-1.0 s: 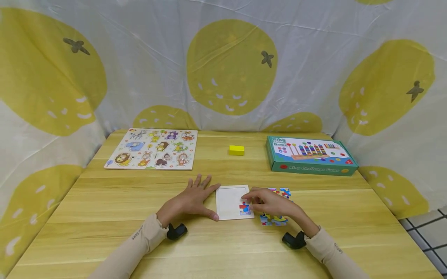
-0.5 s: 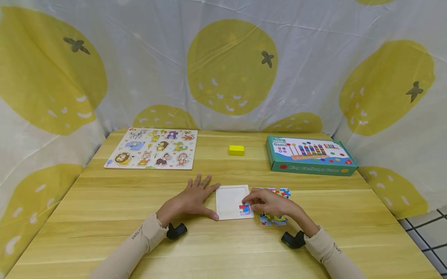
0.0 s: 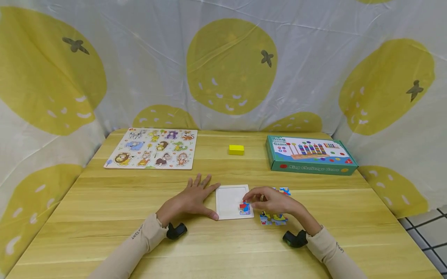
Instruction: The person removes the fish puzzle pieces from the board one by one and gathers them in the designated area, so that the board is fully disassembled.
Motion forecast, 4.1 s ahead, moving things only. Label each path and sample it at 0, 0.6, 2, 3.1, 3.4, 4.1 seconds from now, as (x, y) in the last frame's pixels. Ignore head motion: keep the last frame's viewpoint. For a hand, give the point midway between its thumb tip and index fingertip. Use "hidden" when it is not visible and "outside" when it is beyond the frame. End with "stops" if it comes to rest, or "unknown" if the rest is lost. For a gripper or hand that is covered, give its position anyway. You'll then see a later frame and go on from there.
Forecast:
blue and red jigsaw piece: (245, 208) (243, 208) (249, 206) (285, 214) (293, 216) (296, 220)
right hand: (243, 205) (240, 208) (246, 206) (282, 214) (290, 216) (292, 219)

